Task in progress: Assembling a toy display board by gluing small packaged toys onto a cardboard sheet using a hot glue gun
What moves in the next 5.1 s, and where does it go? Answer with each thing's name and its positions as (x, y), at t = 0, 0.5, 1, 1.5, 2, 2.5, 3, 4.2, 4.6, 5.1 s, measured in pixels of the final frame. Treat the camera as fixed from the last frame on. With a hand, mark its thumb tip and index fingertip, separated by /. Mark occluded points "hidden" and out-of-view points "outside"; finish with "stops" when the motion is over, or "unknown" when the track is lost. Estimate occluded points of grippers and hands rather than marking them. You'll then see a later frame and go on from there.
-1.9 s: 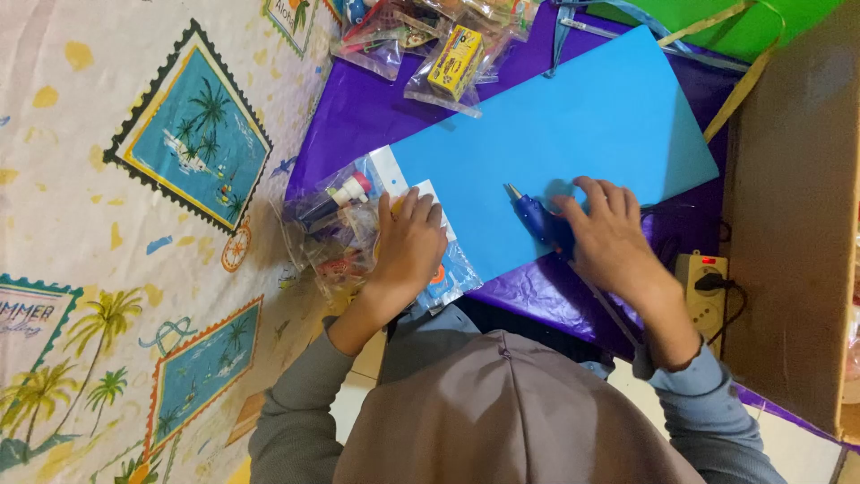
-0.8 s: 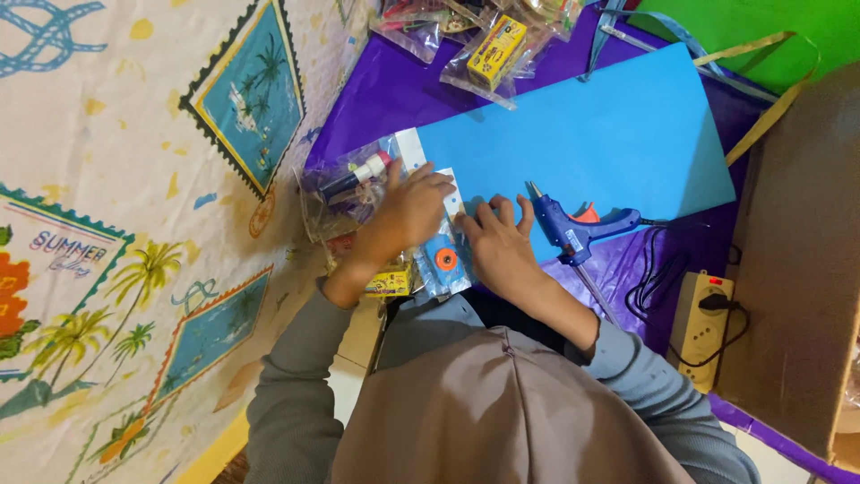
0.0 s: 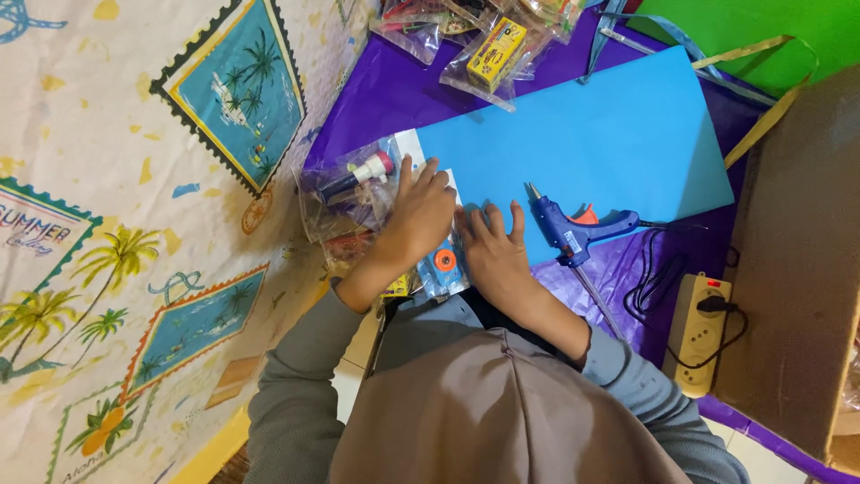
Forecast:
clear packet of pink and orange toys: hidden hidden hidden hidden hidden hidden hidden (786, 307) (786, 307) (810, 293)
left hand: (447, 197)/(450, 185) (445, 205)/(449, 200) (447, 195)/(452, 185) (452, 205)/(455, 210) (459, 196)/(455, 205) (457, 207)/(457, 186) (527, 266)/(512, 223) outside (831, 360)/outside (841, 343)/outside
right hand: (472, 237)/(459, 212) (476, 243)/(467, 223) (485, 239)/(469, 219) (479, 243)/(471, 230) (486, 247)/(480, 235) (493, 257)/(480, 232) (529, 280)/(524, 261) outside outside (859, 341)/(843, 344)

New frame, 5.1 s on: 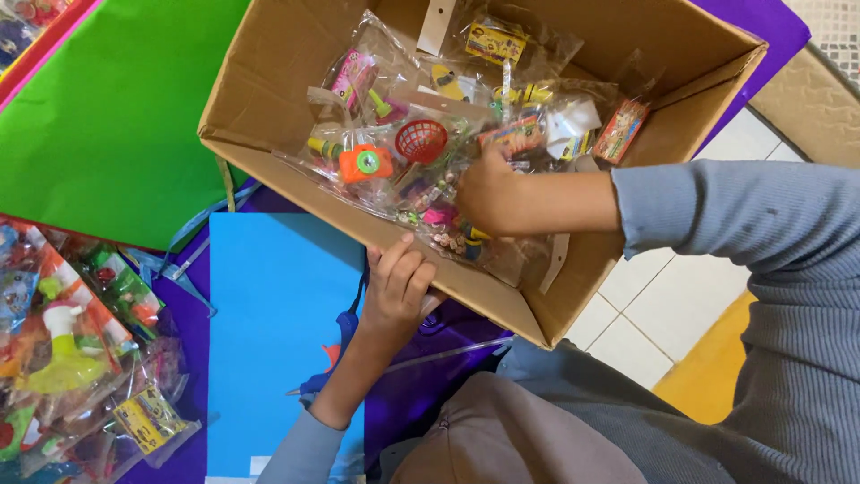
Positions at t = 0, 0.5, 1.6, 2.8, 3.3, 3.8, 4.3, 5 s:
clear packet of pink and orange toys: (439, 215) (428, 215) (443, 229) (408, 352) (357, 410) (290, 453) (285, 479) outside
left hand: (454, 277)/(432, 262) (452, 278)/(434, 265) (453, 289)/(431, 266) (369, 372)/(369, 368) (348, 455)/(297, 420) outside/(269, 477) outside outside
right hand: (485, 204)/(490, 205) (462, 247)/(460, 239) (494, 248)/(469, 237) (413, 404)/(365, 370) (347, 474)/(314, 427) (303, 468)/(280, 455) (296, 470)/(285, 469) outside

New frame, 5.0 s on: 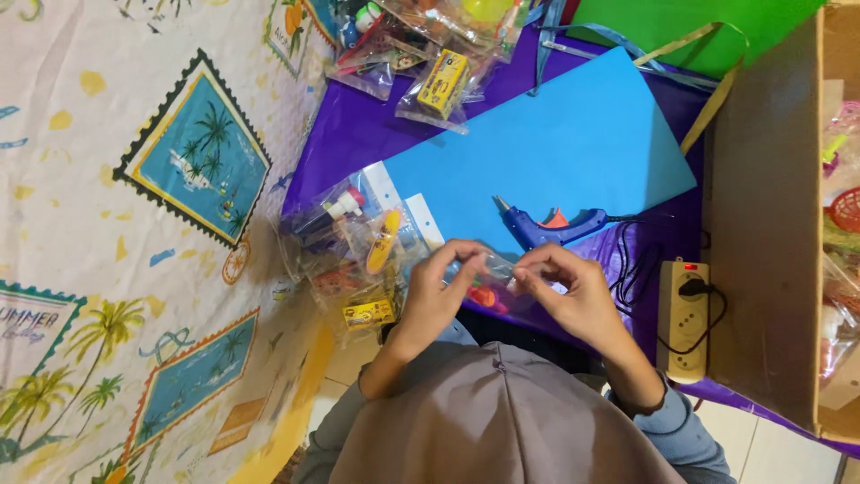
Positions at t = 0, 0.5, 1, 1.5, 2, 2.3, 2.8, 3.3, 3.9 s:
blue hot glue gun: (537, 233) (537, 233) (525, 238) (539, 204) (454, 184) (437, 172) (430, 163) stops
clear packet of pink and orange toys: (492, 285) (361, 254) (335, 258) (346, 251) (353, 228) (366, 214) (373, 213) (377, 209) (378, 207)
left hand: (486, 261)/(490, 253) (308, 214)/(323, 207) (276, 214)/(289, 206) (317, 195)/(327, 190) (348, 167)/(344, 159) (370, 159)/(367, 152) (379, 158)/(377, 150) stops
right hand: (512, 276)/(510, 265) (594, 250)/(564, 213) (563, 258)/(537, 229) (534, 234)/(522, 218) (454, 203)/(465, 199) (435, 189)/(451, 190) (432, 181)/(445, 182) (430, 178)/(446, 180) (425, 178)/(445, 183)

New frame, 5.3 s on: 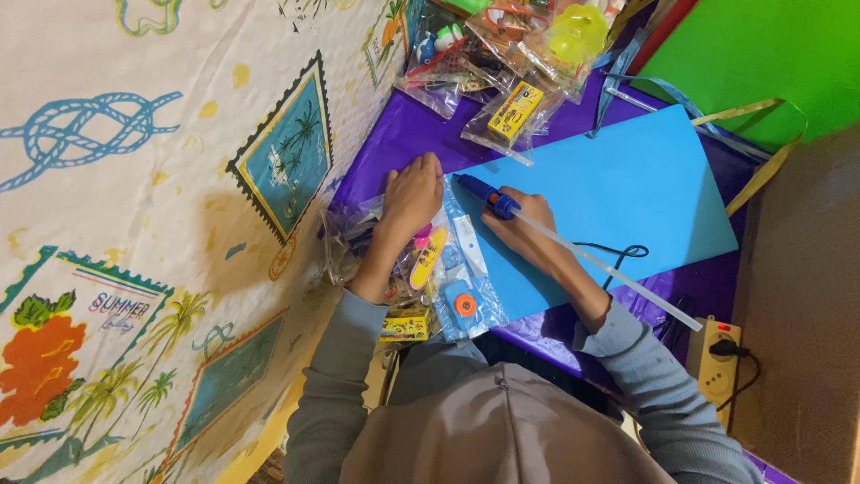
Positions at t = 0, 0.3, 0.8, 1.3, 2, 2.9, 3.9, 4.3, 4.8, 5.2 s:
blue hot glue gun: (489, 196) (489, 196) (490, 200) (493, 205) (495, 202) (519, 210) stops
left hand: (438, 184)/(438, 175) (438, 184)/(438, 176) (438, 184)/(439, 175) (439, 183)/(439, 174) (439, 183)/(439, 175) (447, 174)/(448, 169) (450, 184)/(447, 179) (456, 195)/(453, 181) stops
right hand: (484, 208)/(503, 217) (485, 207)/(504, 217) (486, 212)/(505, 222) (487, 216)/(507, 226) (486, 216)/(510, 227) (500, 222)/(513, 234) stops

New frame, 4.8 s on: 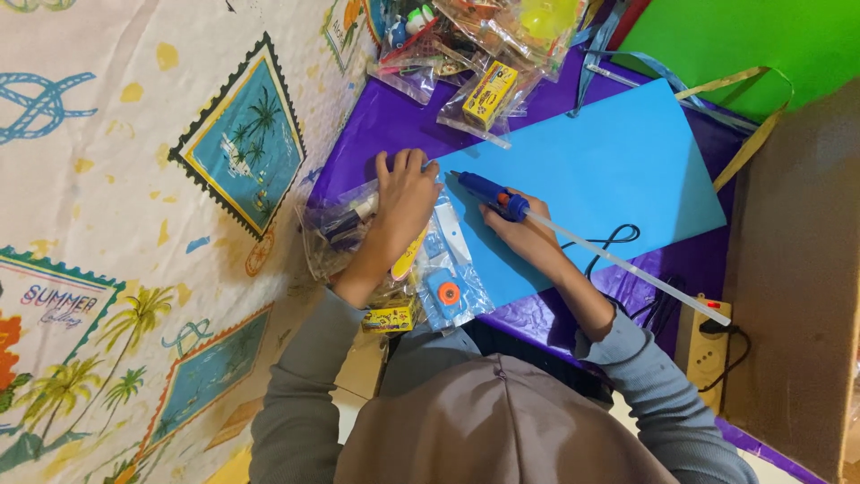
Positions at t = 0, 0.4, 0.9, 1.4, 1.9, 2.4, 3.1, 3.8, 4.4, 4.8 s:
blue hot glue gun: (494, 196) (495, 197) (494, 197) (494, 196) (504, 193) (489, 200) (477, 199) stops
clear packet of pink and orange toys: (414, 223) (414, 222) (413, 221) (408, 222) (403, 223) (379, 225) (371, 227) stops
left hand: (439, 184)/(433, 168) (440, 184)/(432, 163) (446, 195)/(431, 161) (456, 224)/(435, 179) (446, 190)/(434, 178) (426, 165)/(426, 176) (425, 149)/(423, 176) stops

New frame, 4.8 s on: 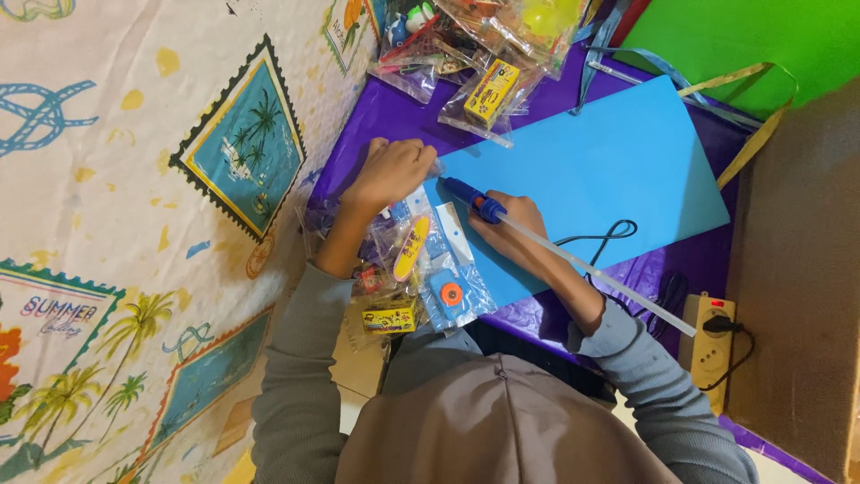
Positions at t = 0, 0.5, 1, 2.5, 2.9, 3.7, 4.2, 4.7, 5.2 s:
blue hot glue gun: (474, 199) (476, 202) (478, 206) (504, 210) (505, 215) (500, 218) (496, 216) (505, 224) (505, 222)
clear packet of pink and orange toys: (371, 227) (371, 226) (371, 226) (387, 236) stops
left hand: (430, 150)/(424, 176) (433, 149)/(425, 174) (428, 151)/(426, 171) (456, 211)/(435, 181) (455, 234)/(435, 179) (451, 226)/(433, 184) (443, 223)/(427, 188) (440, 207)/(437, 191) (447, 206)/(442, 192)
right hand: (470, 213)/(491, 222) (472, 215)/(493, 227) (471, 219)/(493, 230) (497, 229)/(507, 231) (494, 234)/(506, 238) (483, 235)/(498, 247) (480, 232)/(490, 246) (490, 239)/(500, 258) (491, 237)/(501, 250)

